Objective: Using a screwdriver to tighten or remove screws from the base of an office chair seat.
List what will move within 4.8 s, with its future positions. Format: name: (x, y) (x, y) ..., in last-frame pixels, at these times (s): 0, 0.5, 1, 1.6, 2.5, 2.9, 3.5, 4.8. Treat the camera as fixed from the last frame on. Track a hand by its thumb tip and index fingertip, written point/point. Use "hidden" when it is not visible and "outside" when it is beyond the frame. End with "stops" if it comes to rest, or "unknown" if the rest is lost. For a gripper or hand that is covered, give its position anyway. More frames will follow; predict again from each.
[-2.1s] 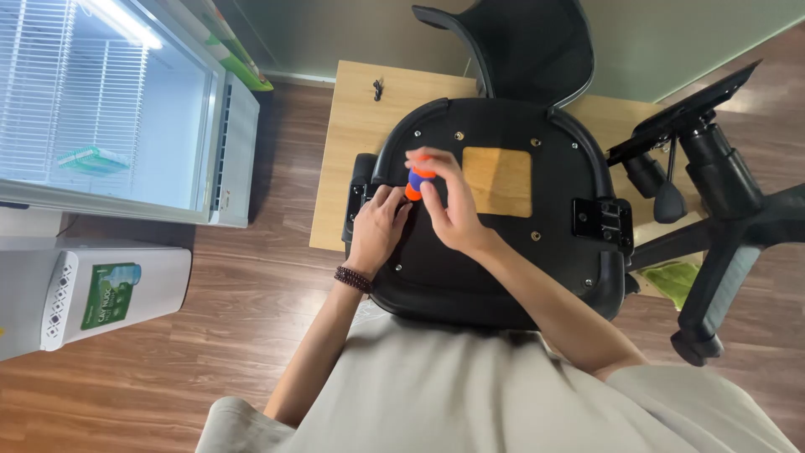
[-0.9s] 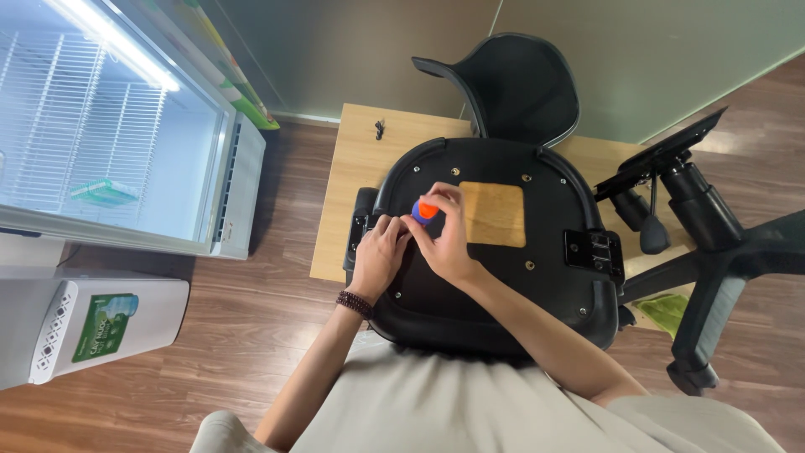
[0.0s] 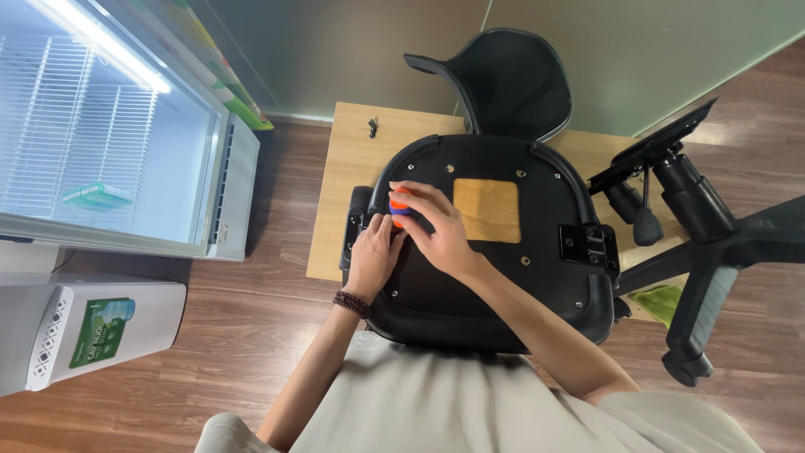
right hand: (395, 218)/(394, 195) (389, 229)/(387, 212) (387, 233)/(396, 210) (410, 209)/(405, 191) (398, 216)/(406, 192) (401, 221)/(405, 202) (404, 219)/(396, 199) (391, 229)/(395, 212)

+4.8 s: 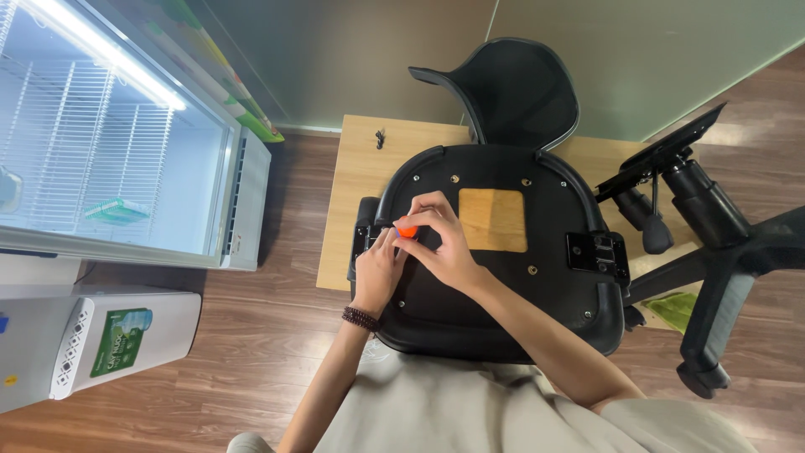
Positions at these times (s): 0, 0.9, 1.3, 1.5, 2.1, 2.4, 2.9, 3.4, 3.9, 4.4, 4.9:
orange and blue screwdriver: (406, 229) (407, 223) (416, 221) (413, 220) (410, 218) (417, 222) (415, 223) (415, 219) (410, 223) (418, 216) (415, 214)
right hand: (399, 241)/(402, 224) (410, 225)/(407, 205) (405, 229)/(416, 210) (416, 218)/(412, 197) (412, 222)/(409, 199) (404, 238)/(415, 211) (403, 234)/(415, 211) (407, 231)/(414, 211) (401, 236)/(407, 217) (409, 229)/(416, 204) (423, 214)/(412, 191)

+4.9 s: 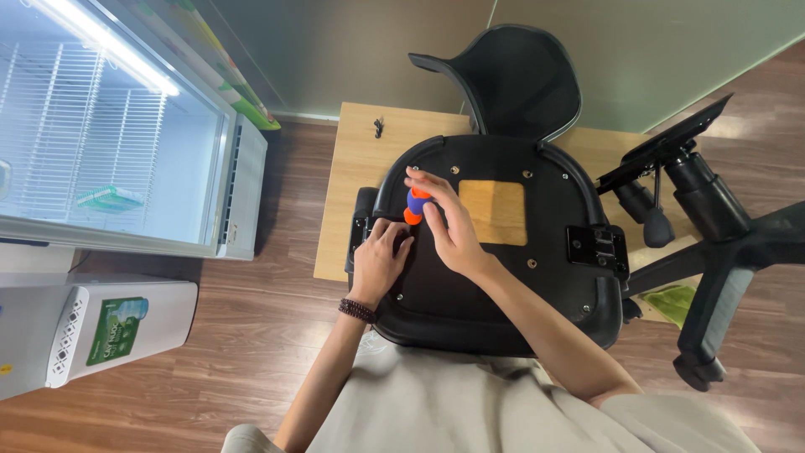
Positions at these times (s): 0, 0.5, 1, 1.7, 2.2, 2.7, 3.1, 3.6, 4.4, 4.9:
orange and blue screwdriver: (415, 205) (412, 206) (412, 205) (418, 207) (414, 208) (419, 202) (413, 205) (424, 196) (443, 187) (446, 177)
left hand: (411, 239)/(405, 228) (418, 241)/(404, 229) (420, 246)/(392, 213) (414, 248)/(395, 216) (412, 246)/(396, 217) (412, 246)/(396, 218) (410, 243)/(401, 224) (405, 236)/(399, 227) (365, 167)/(358, 160) (353, 168)/(353, 168)
right hand: (423, 206)/(412, 181) (415, 205)/(408, 182) (416, 207)/(412, 184) (415, 208)/(421, 190) (412, 213)/(412, 192) (426, 194)/(423, 174) (414, 208)/(412, 183) (434, 191)/(431, 162) (461, 168)/(462, 142) (472, 158)/(472, 136)

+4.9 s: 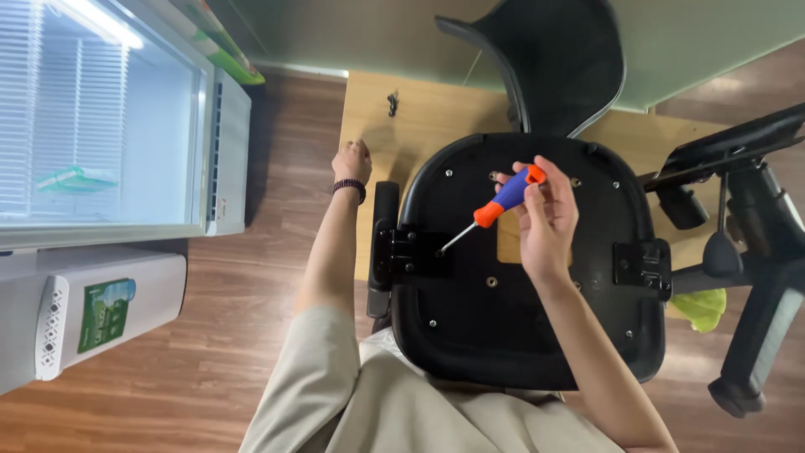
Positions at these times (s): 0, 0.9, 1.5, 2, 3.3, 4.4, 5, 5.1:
orange and blue screwdriver: (498, 204) (477, 212) (455, 219) (518, 220) (730, 298) stops
left hand: (365, 154)/(365, 154) (360, 148)/(357, 137) (431, 277)/(384, 236) (415, 281)/(369, 235) (400, 280)/(366, 234) stops
right hand: (531, 185)/(534, 158) (495, 205)/(500, 173) (460, 212)/(464, 177) (528, 209)/(536, 178) (762, 292)/(789, 269) (750, 289)/(780, 268) (751, 286)/(768, 260) (752, 289)/(767, 264)

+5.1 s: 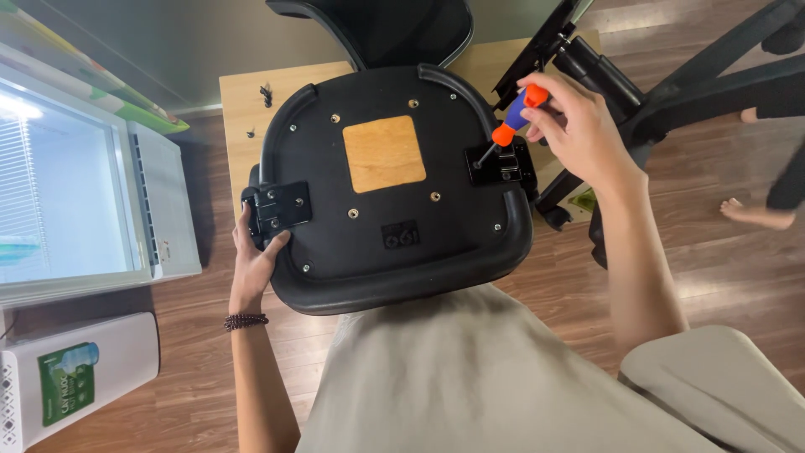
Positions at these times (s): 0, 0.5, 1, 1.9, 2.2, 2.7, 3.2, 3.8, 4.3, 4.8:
right hand: (526, 110)/(525, 83) (504, 106)/(501, 87) (509, 106)/(521, 68) (526, 105)/(533, 72) (523, 108)/(533, 77) (524, 109)/(526, 80) (526, 109)/(529, 82) (524, 109)/(525, 84) (526, 107)/(528, 81) (534, 107)/(528, 87)

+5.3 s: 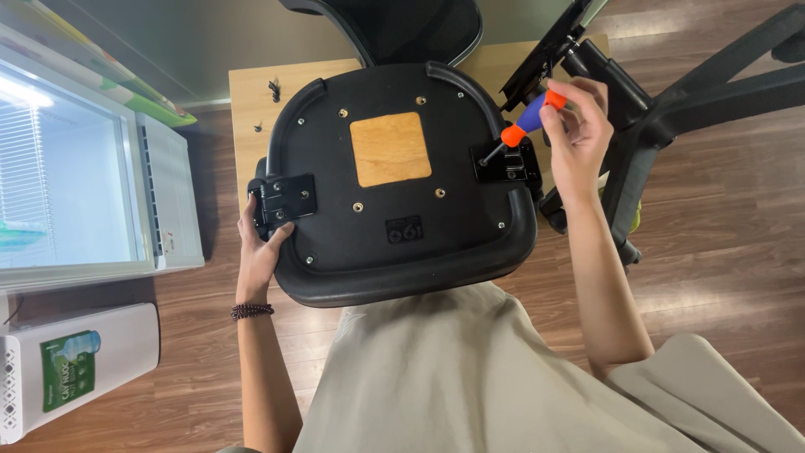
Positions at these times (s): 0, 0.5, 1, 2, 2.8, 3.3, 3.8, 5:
right hand: (547, 107)/(550, 86) (546, 109)/(552, 92) (543, 111)/(549, 101) (544, 109)/(563, 94) (549, 113)/(556, 91) (540, 118)/(550, 105) (552, 117)/(559, 89) (547, 121)/(555, 103)

